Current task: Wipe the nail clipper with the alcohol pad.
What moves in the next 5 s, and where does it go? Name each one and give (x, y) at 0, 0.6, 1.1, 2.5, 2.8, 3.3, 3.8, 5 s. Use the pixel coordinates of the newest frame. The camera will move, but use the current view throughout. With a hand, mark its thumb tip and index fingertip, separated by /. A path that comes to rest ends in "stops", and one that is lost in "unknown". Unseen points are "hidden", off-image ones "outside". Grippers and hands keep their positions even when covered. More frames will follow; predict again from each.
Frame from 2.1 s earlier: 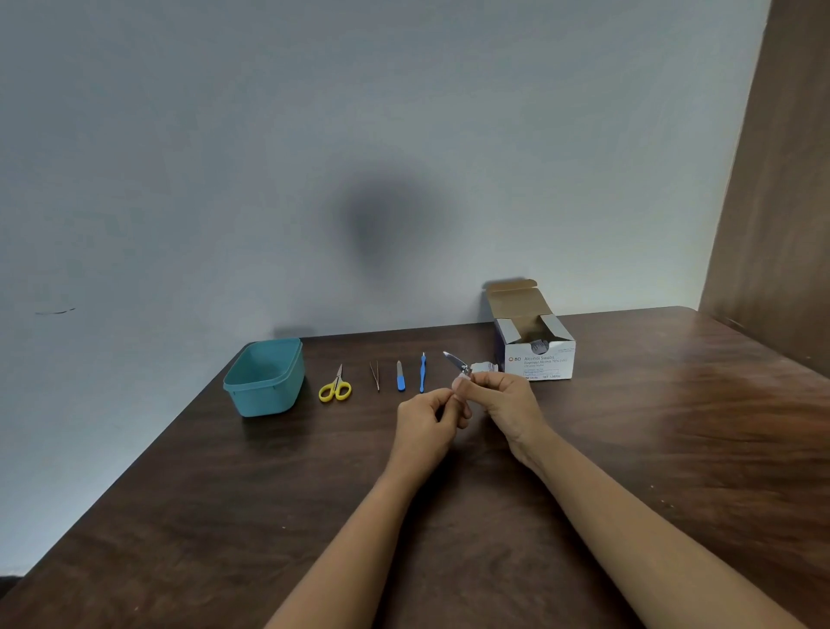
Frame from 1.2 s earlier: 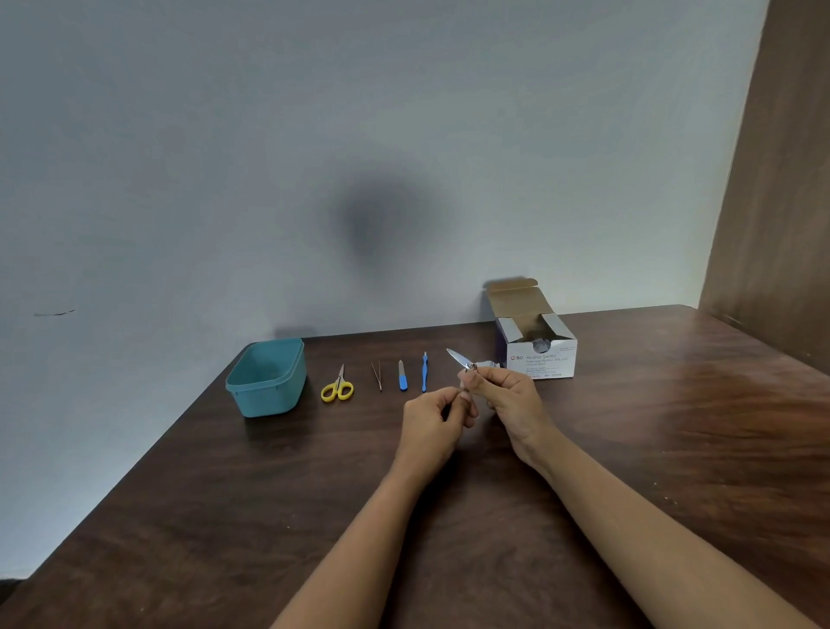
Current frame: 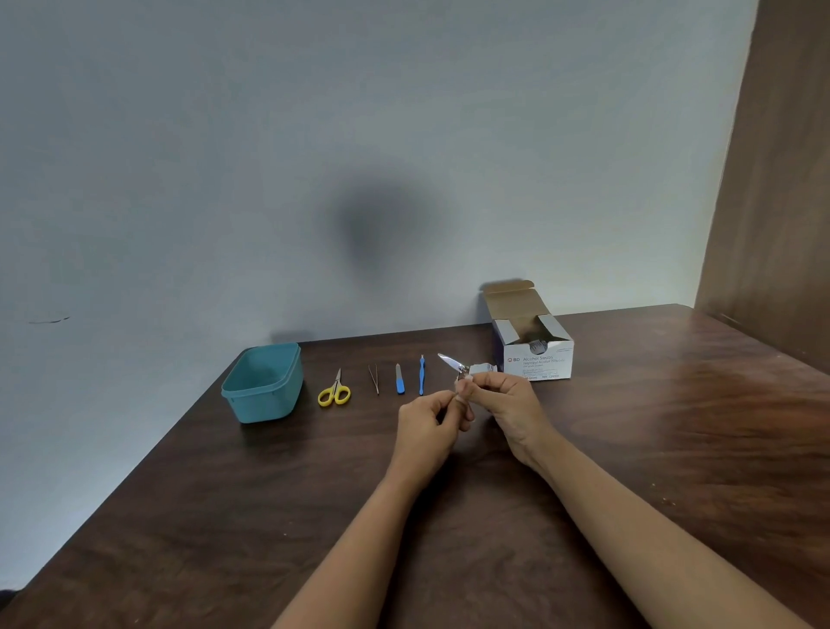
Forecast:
silver nail clipper: (462, 372) (457, 372) (462, 372) (467, 367) (469, 368) (461, 375) (443, 382) (437, 383)
white alcohol pad: (462, 384) (458, 381) (461, 381) (463, 381) (462, 384) (454, 397) (448, 403) (447, 403)
left hand: (464, 392)/(472, 419) (459, 393)/(472, 418) (462, 396)/(472, 419) (466, 391)/(479, 411) (461, 389)/(472, 409) (438, 375)/(455, 382) (443, 383)/(459, 384) (436, 380)/(450, 381)
right hand: (455, 382)/(452, 393) (462, 380)/(453, 379) (463, 373)/(451, 387) (463, 373)/(453, 392) (459, 381)/(455, 392) (451, 394)/(445, 403) (444, 401)/(438, 411) (443, 398)/(436, 404)

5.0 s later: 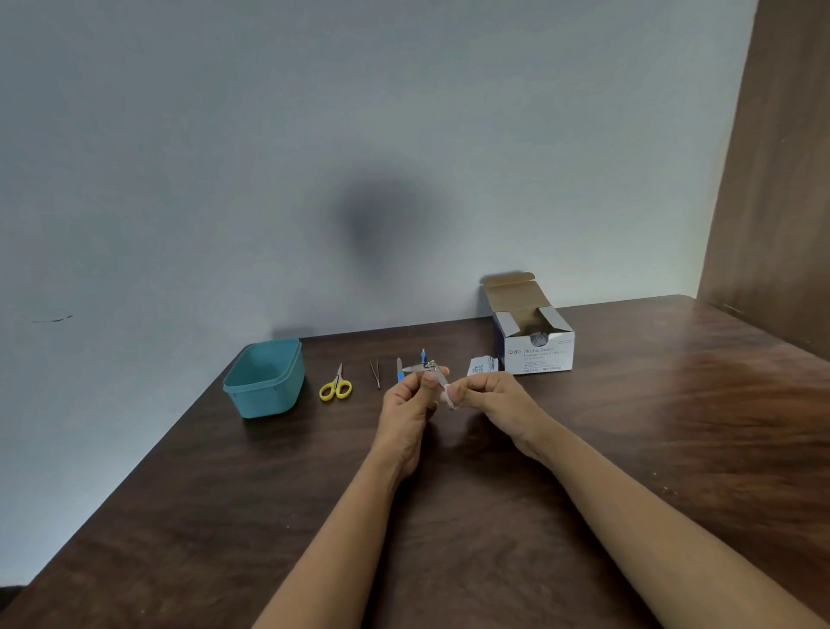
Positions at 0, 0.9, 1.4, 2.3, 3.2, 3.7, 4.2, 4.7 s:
silver nail clipper: (438, 376) (442, 372) (448, 373) (457, 371) (462, 369) (460, 368) (469, 378) (457, 368)
white alcohol pad: (449, 396) (448, 393) (453, 389) (462, 378) (466, 368) (464, 372) (473, 361) (459, 377)
left hand: (437, 372)/(451, 374) (445, 377)/(452, 377) (447, 375)/(456, 373) (455, 377)/(461, 372) (461, 396)/(471, 411) (460, 395)/(470, 413) (467, 403)/(481, 418) (462, 392)/(474, 408)
right hand: (444, 391)/(437, 397) (441, 396)/(455, 380) (450, 389)/(475, 378) (454, 381)/(478, 371) (462, 366)/(490, 367) (459, 372)/(487, 367) (472, 362)/(490, 368) (456, 376)/(484, 372)

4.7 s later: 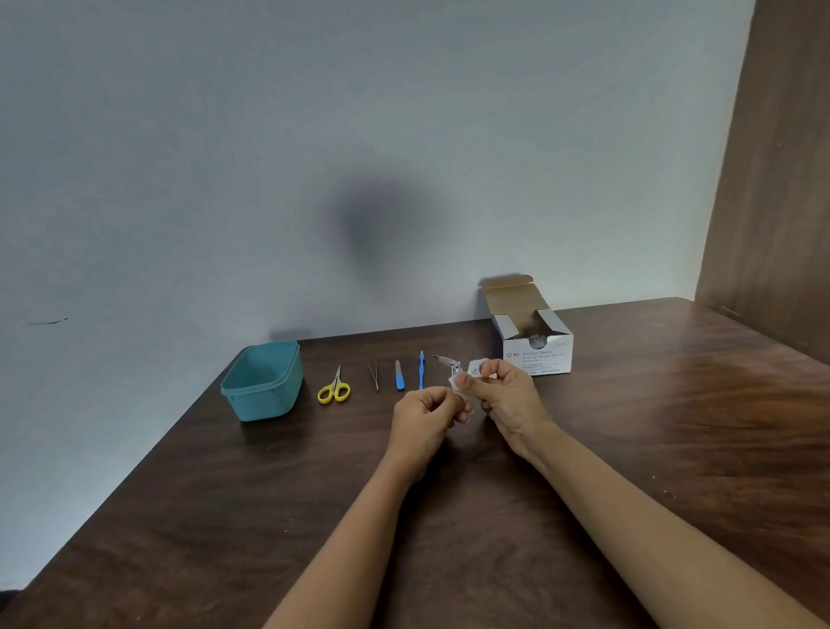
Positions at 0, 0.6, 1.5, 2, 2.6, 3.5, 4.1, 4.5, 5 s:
white alcohol pad: (458, 380) (472, 375) (465, 377) (466, 373) (465, 378) (464, 385) (474, 379) stops
right hand: (454, 378)/(482, 375) (471, 374)/(501, 369) (467, 371)/(460, 368) (465, 373)/(462, 374) (463, 381)/(465, 372) (464, 386)/(477, 377) (472, 381)/(490, 375) stops

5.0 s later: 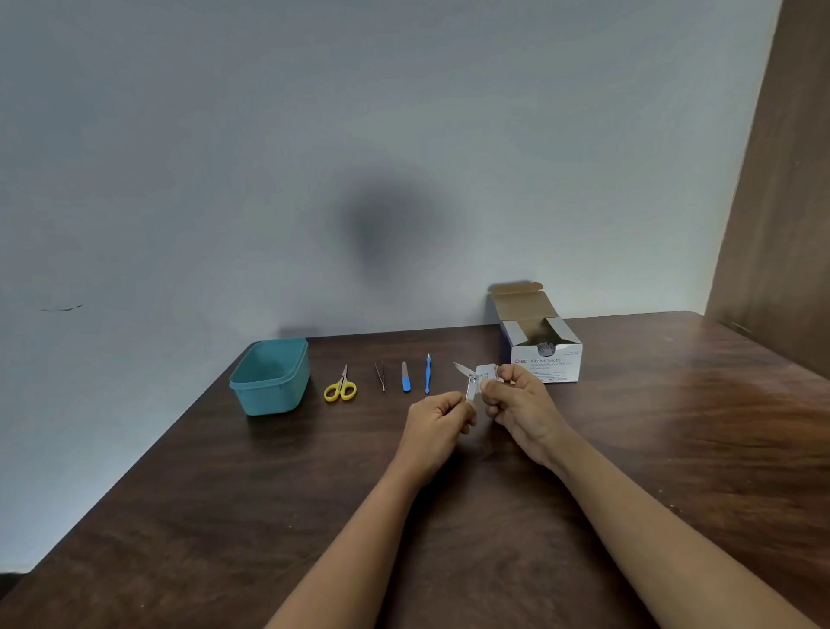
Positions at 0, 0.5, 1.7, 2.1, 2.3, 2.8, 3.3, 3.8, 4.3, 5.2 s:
silver nail clipper: (472, 384) (468, 379) (495, 401) (494, 401) (495, 402) (496, 402) (478, 382) (456, 369) (454, 369) (444, 376)
white alcohol pad: (482, 385) (476, 388) (498, 379) (503, 381) (499, 380) (496, 377) (491, 354) (483, 371) (466, 384) (459, 395)
left hand: (467, 406)/(469, 427) (461, 398)/(471, 418) (485, 418)/(484, 438) (484, 418)/(479, 440) (487, 418)/(480, 440) (485, 420)/(481, 441) (467, 400)/(478, 418) (451, 386)/(464, 397) (447, 375)/(465, 377) (457, 395)/(462, 389)
right hand: (480, 386)/(498, 379) (470, 394)/(478, 386) (495, 382)/(491, 378) (508, 385)/(503, 382) (498, 389)/(498, 386) (487, 378)/(492, 384) (484, 355)/(484, 358) (475, 372)/(479, 373) (460, 390)/(462, 391) (454, 406)/(451, 408)

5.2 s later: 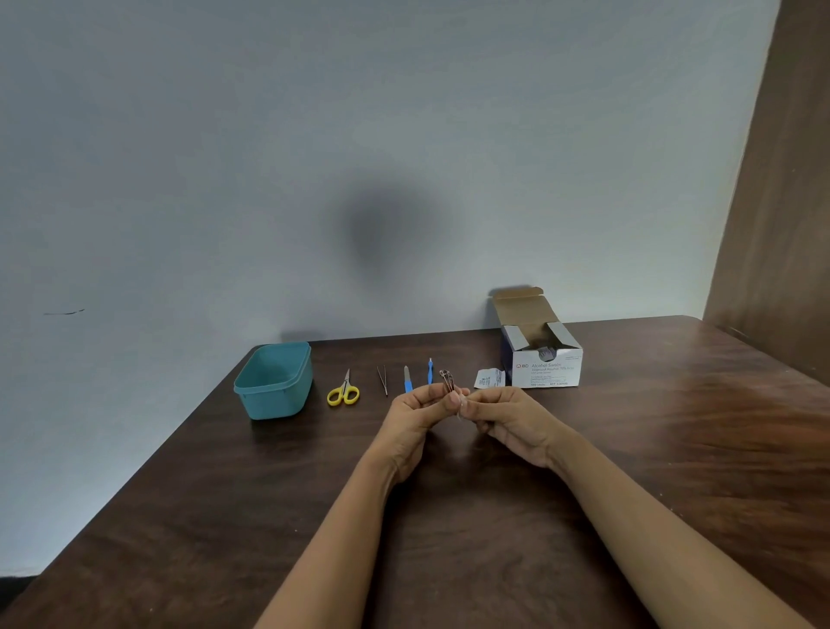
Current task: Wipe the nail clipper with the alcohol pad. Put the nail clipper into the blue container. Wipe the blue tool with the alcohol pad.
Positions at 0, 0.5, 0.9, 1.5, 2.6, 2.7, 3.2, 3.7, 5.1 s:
silver nail clipper: (447, 381) (426, 370) (393, 351) (282, 340) hidden hidden hidden hidden hidden
white alcohol pad: (462, 399) (459, 402) (447, 383) (390, 367) (410, 362) (425, 357) (467, 349) (463, 346) (480, 384)
slim blue cuticle tool: (431, 374) (431, 374) (431, 374) (431, 374) hidden hidden hidden (430, 359) (453, 401)
left hand: (460, 400)/(465, 394) (437, 382)/(443, 377) (406, 362)/(409, 362) (279, 349)/(258, 346) (298, 327)/(284, 324) (331, 316)/(318, 317) (428, 372)/(409, 370) (417, 370)/(415, 373) (425, 419)/(434, 421)
right hand: (458, 411)/(454, 413) (454, 406)/(451, 407) (442, 382)/(442, 386) (389, 359)/(387, 379) (406, 356)/(404, 362) (420, 355)/(419, 358) (462, 351)/(462, 350) (458, 348)/(460, 348) (477, 390)/(472, 386)

